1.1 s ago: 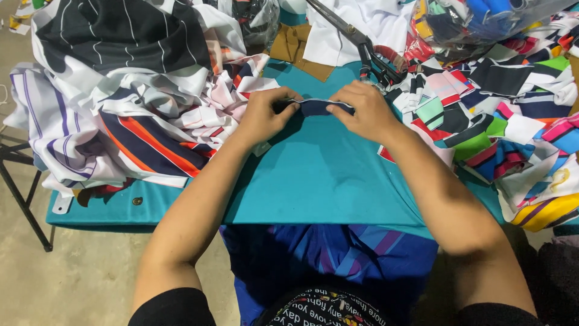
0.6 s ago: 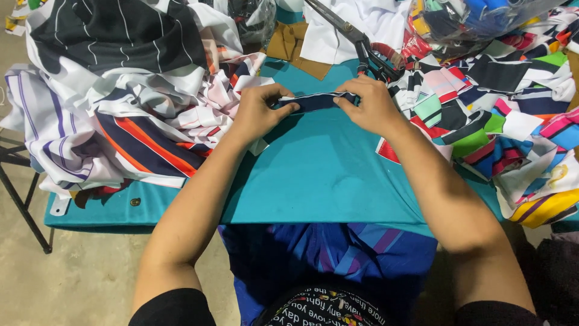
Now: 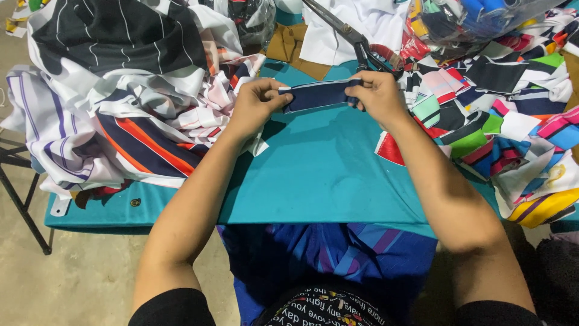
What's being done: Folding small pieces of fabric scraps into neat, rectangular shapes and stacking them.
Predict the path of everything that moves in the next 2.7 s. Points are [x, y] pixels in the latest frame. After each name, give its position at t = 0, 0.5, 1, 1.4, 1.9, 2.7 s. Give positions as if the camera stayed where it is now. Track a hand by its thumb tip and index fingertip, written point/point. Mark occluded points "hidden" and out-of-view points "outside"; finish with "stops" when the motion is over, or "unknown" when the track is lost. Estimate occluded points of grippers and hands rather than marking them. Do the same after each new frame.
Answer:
navy fabric strip with white edges: [319, 95] [323, 98] [322, 109] [326, 106] stops
left hand: [290, 99]/[291, 93] [299, 112]/[293, 88] [303, 126]/[297, 109] [311, 132]/[312, 114] [307, 127]/[306, 120] [292, 130]/[306, 118]
right hand: [348, 87]/[343, 87] [354, 82]/[353, 77] [354, 88]/[351, 87] [356, 86]/[353, 83] stops

